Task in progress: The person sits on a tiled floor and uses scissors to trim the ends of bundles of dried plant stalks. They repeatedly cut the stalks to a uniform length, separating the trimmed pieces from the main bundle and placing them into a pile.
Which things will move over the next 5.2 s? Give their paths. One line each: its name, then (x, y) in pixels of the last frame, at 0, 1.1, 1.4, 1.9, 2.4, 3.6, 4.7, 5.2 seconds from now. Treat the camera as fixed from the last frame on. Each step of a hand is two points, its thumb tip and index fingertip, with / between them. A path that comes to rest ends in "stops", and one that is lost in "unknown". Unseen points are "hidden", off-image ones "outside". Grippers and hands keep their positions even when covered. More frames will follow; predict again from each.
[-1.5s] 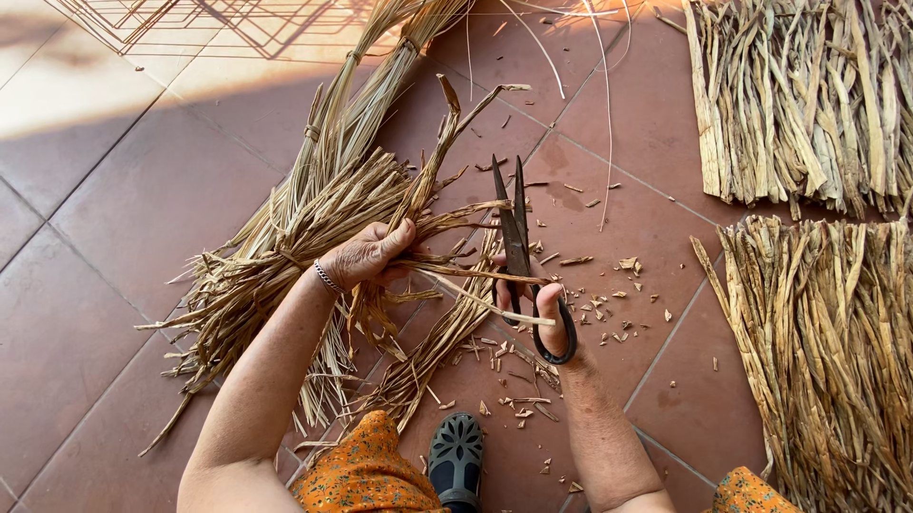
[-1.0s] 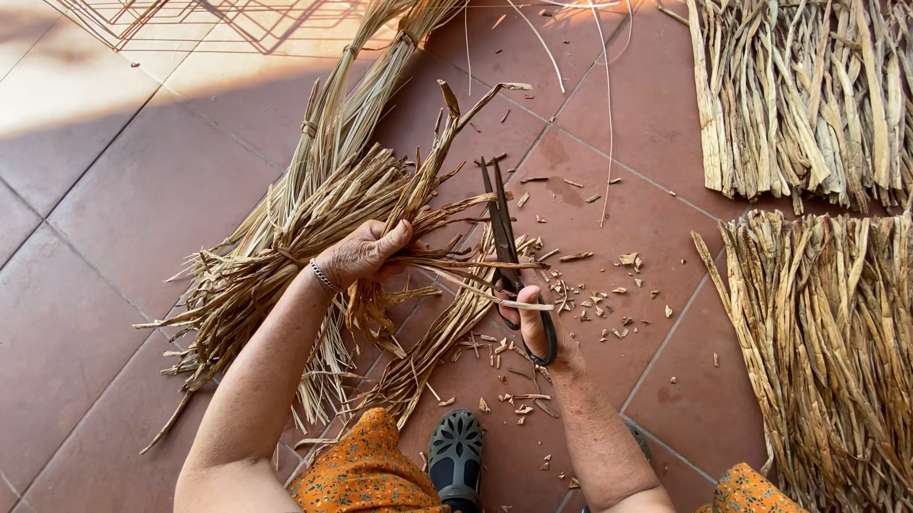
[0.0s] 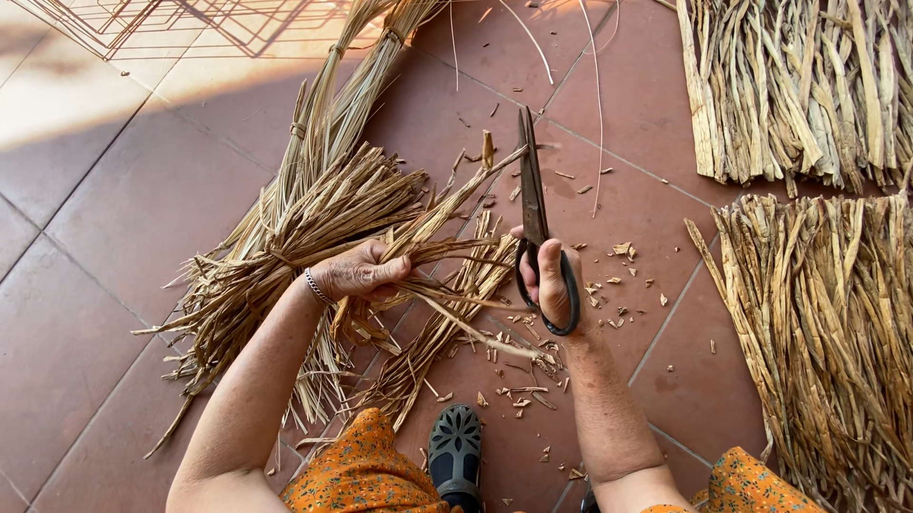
black scissors: (538, 228) (530, 238) (509, 270) (495, 263) (520, 252) (489, 265) (523, 255) (466, 307)
thick bundle of dried stalks: (392, 256) (383, 253) (374, 251) (376, 253) (337, 219) (365, 241) (343, 214) (284, 166)
left hand: (409, 262)/(396, 284) (399, 268)/(375, 282) (393, 255)/(363, 275) (399, 272)/(380, 277) (359, 211)/(372, 226) (402, 259)/(408, 246) (380, 219)/(373, 193) (288, 135)/(314, 143)
right hand: (558, 242)/(516, 232) (544, 248)/(504, 246) (528, 288)/(492, 259) (513, 271)/(475, 272) (541, 272)/(498, 256) (509, 285)/(471, 269) (508, 272)/(525, 252) (480, 336)/(479, 307)

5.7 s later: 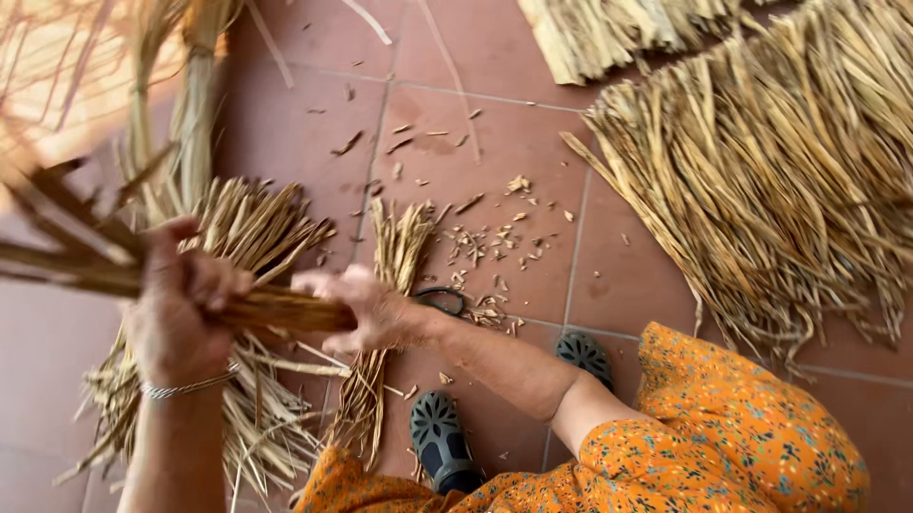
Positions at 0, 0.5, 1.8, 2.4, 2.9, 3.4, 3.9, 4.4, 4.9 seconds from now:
black scissors: (428, 301) (428, 301) (428, 301) (428, 301) (428, 301) (332, 324) (419, 281) (472, 285) (472, 279)
thick bundle of dried stalks: (200, 289) (248, 295) (567, 159) (599, 235) hidden hidden hidden hidden hidden
small bundle of dried stalks: (378, 342) (378, 342) (378, 342) (378, 342) (378, 342) (330, 337) (349, 325) (322, 304) (337, 307)
left hand: (148, 237)/(195, 233) (163, 224)/(203, 229) (520, 316)/(555, 294) (427, 365)/(434, 345) (321, 362)/(319, 363) (352, 372)/(328, 348) (366, 356)/(350, 336) (343, 323)/(336, 312) (351, 334)/(355, 329)
right hand: (320, 346)/(294, 284) (347, 398)/(328, 387) (568, 180)/(563, 156) (597, 265)/(616, 232) (486, 294)/(481, 282) (403, 336)/(383, 321) (438, 308)/(442, 273) (468, 311)/(477, 278) (484, 304)/(477, 274)

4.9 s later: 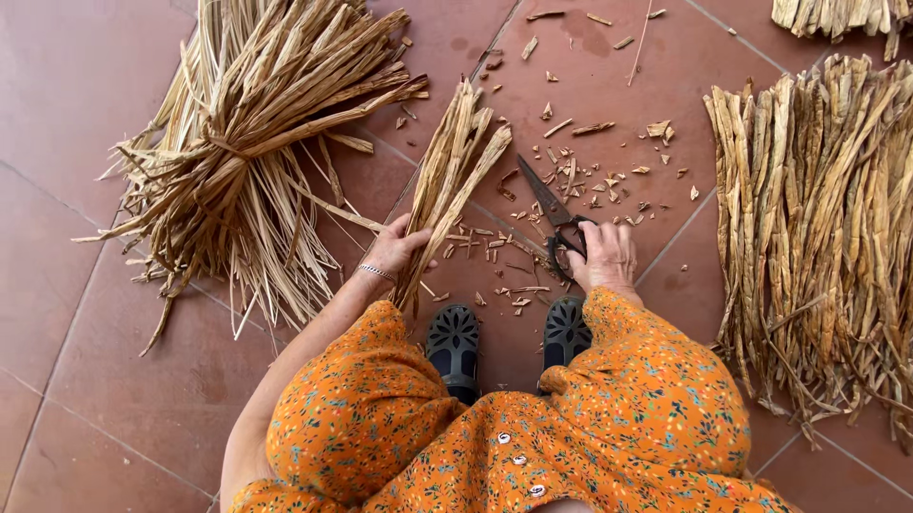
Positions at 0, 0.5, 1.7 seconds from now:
small bundle of dried stalks: (435, 204) (487, 233) (496, 167)
left hand: (429, 230)/(431, 224) (475, 293)/(478, 259) (415, 111)/(424, 101)
right hand: (572, 256)/(583, 224) (504, 206)/(493, 194) (482, 141)/(469, 131)

